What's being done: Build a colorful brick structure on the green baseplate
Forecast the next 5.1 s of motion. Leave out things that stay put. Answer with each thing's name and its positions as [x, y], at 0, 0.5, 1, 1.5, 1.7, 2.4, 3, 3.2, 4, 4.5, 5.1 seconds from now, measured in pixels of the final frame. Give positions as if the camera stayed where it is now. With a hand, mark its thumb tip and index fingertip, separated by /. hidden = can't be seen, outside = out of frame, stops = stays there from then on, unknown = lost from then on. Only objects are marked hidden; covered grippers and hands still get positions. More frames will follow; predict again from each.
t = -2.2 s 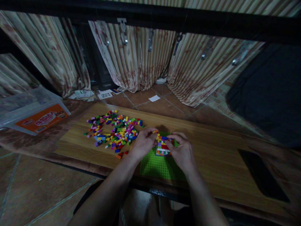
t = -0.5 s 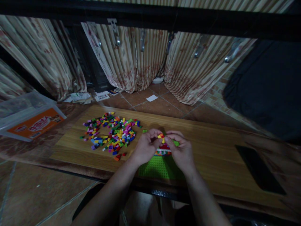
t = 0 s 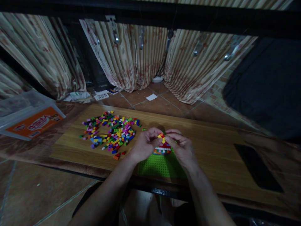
small yellow and orange brick stack: [160, 136] [151, 129] [152, 130] [152, 131] [153, 132] [153, 131] [154, 132] [154, 132] [160, 135] [155, 130] [153, 131]
left hand: [165, 141]/[165, 138] [155, 132]/[153, 130] [156, 133]/[154, 132] [156, 134]/[155, 133] [157, 135]/[156, 134] [157, 134]/[155, 133] [158, 135]/[156, 133] [158, 135]/[157, 134] [163, 139]/[162, 136] [159, 135]/[157, 132] [154, 134]/[154, 131]
right hand: [166, 137]/[163, 138] [166, 139]/[164, 140] [164, 139]/[164, 139] [162, 140]/[166, 138] [162, 140]/[166, 139] [166, 137]/[168, 135] [162, 137]/[164, 135] [162, 138]/[163, 136] [163, 136]/[161, 139] [168, 135]/[165, 136] [162, 139]/[161, 139]

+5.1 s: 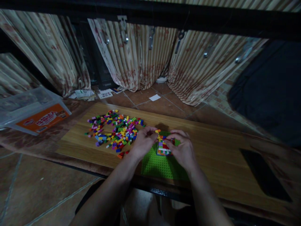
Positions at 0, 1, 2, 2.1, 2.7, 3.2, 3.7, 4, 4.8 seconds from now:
small yellow and orange brick stack: [158, 131] [157, 131] [161, 133] [162, 134] [164, 136] [163, 134] [157, 131] stops
left hand: [159, 135]/[159, 131] [158, 135]/[159, 132] [162, 137]/[163, 134] [163, 137]/[164, 134] [168, 138]/[168, 137] [166, 137]/[165, 135] [161, 132]/[160, 131] [160, 133]/[160, 132] [160, 134]/[160, 133]
right hand: [166, 140]/[166, 139] [166, 137]/[166, 136] [172, 133]/[168, 133] [170, 133]/[166, 133] [167, 136]/[165, 137] [171, 136]/[170, 135] [166, 142]/[165, 141] stops

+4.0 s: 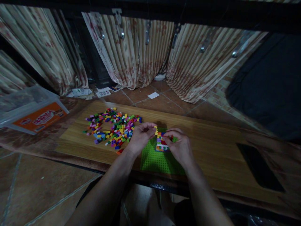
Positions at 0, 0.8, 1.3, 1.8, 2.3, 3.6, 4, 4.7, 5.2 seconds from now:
small yellow and orange brick stack: [156, 127] [155, 129] [159, 134] [158, 136] [158, 135] [165, 136] [169, 138] [168, 137] [166, 138]
left hand: [158, 129]/[158, 128] [158, 131]/[158, 129] [160, 137]/[159, 134] [159, 136]/[158, 136] [158, 137]/[159, 135] [164, 137]/[164, 135] [168, 140]/[170, 138] [164, 135]/[162, 130] [164, 136]/[163, 130]
right hand: [165, 137]/[163, 138] [163, 137]/[163, 138] [167, 133]/[166, 131] [162, 137]/[159, 135] [162, 136]/[160, 135] [182, 127]/[178, 129] [174, 138]/[172, 137] [171, 139]/[173, 139] [170, 139]/[173, 138]

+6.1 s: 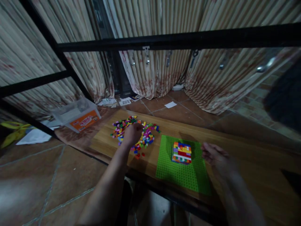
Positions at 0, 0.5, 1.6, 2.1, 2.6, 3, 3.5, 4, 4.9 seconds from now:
small light blue brick: hidden hidden hidden hidden hidden hidden hidden [158, 136] [179, 144]
left hand: [141, 130]/[145, 130] [137, 138]/[141, 135] [151, 142]/[151, 139] [150, 142]/[152, 139] [147, 140]/[149, 139] [148, 140]/[149, 139] [144, 142]/[149, 140] [158, 139]/[157, 138] [173, 143]/[176, 144]
right hand: [203, 144]/[203, 146] [195, 144]/[196, 145] [194, 141]/[194, 144] [193, 141]/[194, 144] [193, 141]/[193, 144] [193, 141]/[193, 144] [193, 141]/[193, 143] [192, 141]/[192, 141] [177, 146]/[176, 144]

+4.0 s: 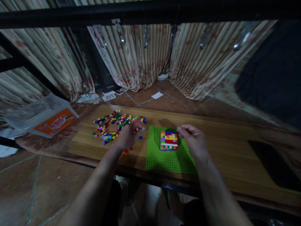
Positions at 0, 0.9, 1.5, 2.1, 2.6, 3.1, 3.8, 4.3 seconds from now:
small light blue brick: [143, 129] [165, 134] [166, 134] [165, 135] [166, 135] hidden hidden hidden
left hand: [144, 131]/[144, 131] [159, 134]/[163, 134] [163, 135]/[166, 136] [163, 135]/[166, 136] [163, 137]/[166, 139] [163, 137]/[166, 138] [145, 128]/[148, 129] [134, 137]/[137, 135]
right hand: [177, 128]/[177, 129] [163, 136]/[162, 134] [167, 136]/[166, 132] [167, 137]/[164, 134] [168, 137]/[163, 133] [167, 132]/[165, 129] [164, 132]/[164, 130] [175, 127]/[174, 126]

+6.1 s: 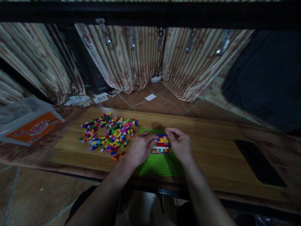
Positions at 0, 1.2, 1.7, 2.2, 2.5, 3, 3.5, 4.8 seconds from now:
small lime green brick: hidden hidden hidden hidden hidden [127, 142] [146, 139] hidden
left hand: [157, 141]/[159, 142] [159, 139]/[157, 141] [148, 131]/[147, 137] unknown
right hand: [167, 131]/[164, 130] [159, 138]/[158, 133] [164, 133]/[163, 131] stops

